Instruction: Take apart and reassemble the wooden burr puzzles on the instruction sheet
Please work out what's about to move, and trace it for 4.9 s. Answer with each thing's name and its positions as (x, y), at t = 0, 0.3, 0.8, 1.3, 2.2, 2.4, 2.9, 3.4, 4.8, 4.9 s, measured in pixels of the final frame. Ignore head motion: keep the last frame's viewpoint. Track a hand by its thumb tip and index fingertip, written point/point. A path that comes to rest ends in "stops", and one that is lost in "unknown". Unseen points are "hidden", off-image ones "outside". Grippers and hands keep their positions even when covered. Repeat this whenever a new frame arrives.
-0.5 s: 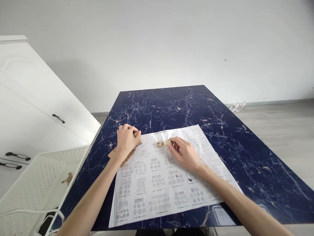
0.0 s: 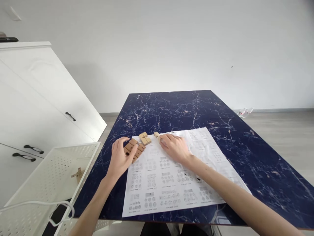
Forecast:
flat slotted wooden puzzle piece: (128, 153) (132, 159) (132, 156) (130, 155) (130, 154) (131, 154) (131, 155) (130, 154) (178, 142) (178, 142)
flat slotted wooden puzzle piece: (132, 149) (134, 153) (135, 152) (137, 150) (139, 148) (139, 147) (140, 147) (139, 146) (139, 146) (141, 151)
pale notched wooden block: (158, 136) (151, 136) stops
left hand: (136, 146)/(130, 139) (143, 158)/(132, 142) (143, 156)/(135, 141) (141, 157)/(131, 143) (140, 157)/(130, 144) (140, 159)/(129, 143) (139, 159)/(131, 146) (138, 158)/(128, 145) (155, 154)/(152, 139) (147, 149)/(144, 139)
right hand: (163, 141)/(161, 140) (158, 141)/(152, 140) (184, 164)/(175, 153) (220, 175)/(216, 168) (219, 175)/(216, 171) (220, 175)/(216, 172) (220, 177)/(217, 173) (220, 176)/(217, 173) (175, 140)/(174, 149) (176, 138)/(175, 147)

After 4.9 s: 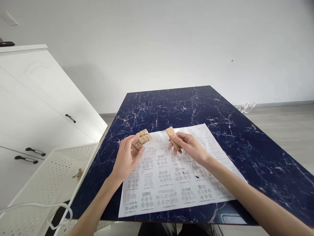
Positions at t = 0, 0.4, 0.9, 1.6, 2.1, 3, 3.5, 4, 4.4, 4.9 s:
flat slotted wooden puzzle piece: (174, 140) (174, 143) (173, 141) (171, 139) (171, 140) (169, 146) (130, 156) (128, 156) (129, 156) (132, 154)
flat slotted wooden puzzle piece: (134, 151) hidden hidden (130, 143) (130, 143) (130, 143) (130, 143) (130, 143) (130, 143) (135, 148)
left hand: (143, 148)/(139, 138) (147, 143)/(139, 131) (152, 139)/(144, 127) (155, 140)/(149, 127) (152, 139)/(147, 128) (165, 146)/(162, 153) (128, 145)/(122, 157) (124, 148)/(118, 159) (130, 147)/(123, 147) (142, 152)/(134, 139)
right hand: (171, 136)/(171, 145) (170, 140)/(174, 150) (170, 139)/(174, 149) (170, 137)/(173, 148) (170, 139)/(173, 149) (165, 150)/(170, 156) stops

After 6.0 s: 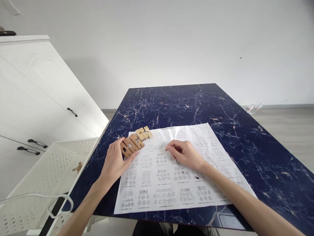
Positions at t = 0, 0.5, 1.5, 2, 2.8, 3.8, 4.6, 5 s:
flat slotted wooden puzzle piece: (125, 151) (126, 152) (130, 147) (132, 144) stops
flat slotted wooden puzzle piece: (130, 146) (131, 146) (133, 147) (145, 147) (162, 137) (167, 140) (168, 142) (169, 145)
flat slotted wooden puzzle piece: (136, 142) (137, 142) (137, 141) (150, 147) (173, 137) (174, 142) (175, 143) (175, 145)
left hand: (137, 152)/(126, 138) (138, 152)/(126, 137) (144, 147)/(134, 132) (153, 155)/(144, 132) (170, 148)/(160, 124) (171, 154)/(170, 127) (172, 157)/(170, 127) (172, 160)/(171, 129)
right hand: (167, 147)/(168, 155) (167, 147)/(168, 154) (167, 147)/(168, 154) (166, 146)/(167, 153) (174, 135)/(177, 146) (175, 137)/(182, 149) stops

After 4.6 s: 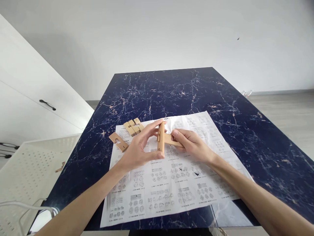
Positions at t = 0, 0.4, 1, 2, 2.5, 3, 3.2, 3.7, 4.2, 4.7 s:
flat slotted wooden puzzle piece: (119, 142) (119, 142) (119, 142) (119, 142) (110, 141) (118, 124) (187, 105) (172, 127) (167, 133) (166, 134)
flat slotted wooden puzzle piece: (162, 139) (163, 142) (166, 144) (155, 133) (152, 134) (154, 132) (155, 130) (156, 130) (155, 138) (155, 138)
flat slotted wooden puzzle piece: (170, 139) (170, 142) (162, 140) (150, 145) (158, 143) (159, 141) (160, 140) (148, 135) (152, 140) (152, 141)
left hand: (167, 157)/(163, 120) (167, 161)/(165, 122) (169, 165)/(169, 124) (153, 128)/(165, 134) (149, 131)/(164, 129) (156, 130)/(166, 130) (152, 130)/(160, 123) (159, 132)/(158, 122) (164, 138)/(161, 127) (161, 140)/(157, 127)
right hand: (171, 130)/(177, 145) (170, 132)/(177, 147) (168, 134)/(173, 148) (147, 143)/(145, 149) (83, 153)/(85, 150) (100, 133)/(105, 137) (184, 101)/(177, 108) (176, 128)/(171, 134) (172, 132)/(162, 132) (170, 132)/(166, 137)

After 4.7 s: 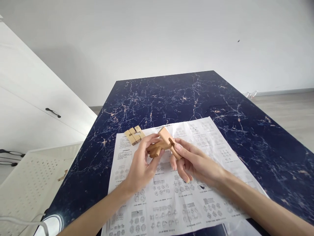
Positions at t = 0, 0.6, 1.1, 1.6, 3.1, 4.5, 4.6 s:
flat slotted wooden puzzle piece: (169, 142) (163, 150) (160, 156) (159, 162) (162, 150) (220, 121) (220, 121)
flat slotted wooden puzzle piece: (157, 149) (159, 151) (162, 144) (164, 151) (165, 153) (223, 116) (223, 116)
flat slotted wooden puzzle piece: (154, 152) (167, 149) (160, 156) (164, 156) (165, 151) (228, 123) (228, 123)
pale notched wooden block: (140, 132) (140, 132) (140, 132) (140, 132) (140, 132) (150, 136) (164, 153)
pale notched wooden block: (135, 134) (135, 134) (135, 134) (135, 134) (135, 134) (144, 140) (158, 155)
pale notched wooden block: (130, 137) (130, 137) (130, 137) (130, 137) (130, 137) (139, 144) (151, 158)
left hand: (163, 151)/(159, 136) (168, 170)/(157, 138) (155, 157)/(160, 134) (155, 160)/(166, 139) (174, 173)/(164, 136) (157, 147)/(147, 126) (172, 167)/(166, 139)
right hand: (173, 143)/(169, 148) (171, 156)/(163, 148) (169, 159)/(155, 165) (166, 163)/(161, 172) (174, 147)/(169, 156) (202, 124)/(202, 128) (179, 142)/(178, 141)

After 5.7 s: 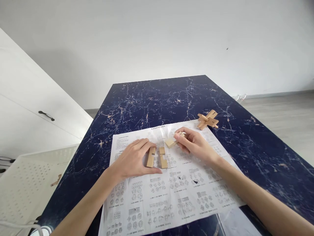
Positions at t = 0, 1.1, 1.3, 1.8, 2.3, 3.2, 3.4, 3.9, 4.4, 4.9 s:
pale notched wooden block: (175, 140) (176, 131) (176, 132) (176, 132) (178, 131) (169, 143) (168, 142) (168, 146) (166, 141) (161, 149)
pale notched wooden block: (163, 158) (163, 158) (163, 158) (163, 159) (142, 145) (148, 147) (151, 154) (161, 165) (160, 154) (157, 158)
pale notched wooden block: (151, 157) (150, 137) (147, 145) hidden hidden (146, 147) stops
left hand: (163, 175)/(157, 148) (144, 134)/(150, 139) (146, 137)/(144, 148) (171, 177)/(166, 151) (132, 129)/(153, 151) (153, 145)/(151, 160) (154, 153)/(154, 169) (167, 162)/(160, 177) (169, 163)/(163, 170) (160, 158)/(157, 172)
right hand: (173, 134)/(175, 140) (179, 131)/(175, 133) (178, 131)/(174, 135) (178, 131)/(175, 135) (184, 127)/(178, 134) (175, 143)/(167, 140) (176, 142)/(166, 143) (176, 142)/(165, 155) (176, 138)/(165, 147) (169, 147)/(165, 148)

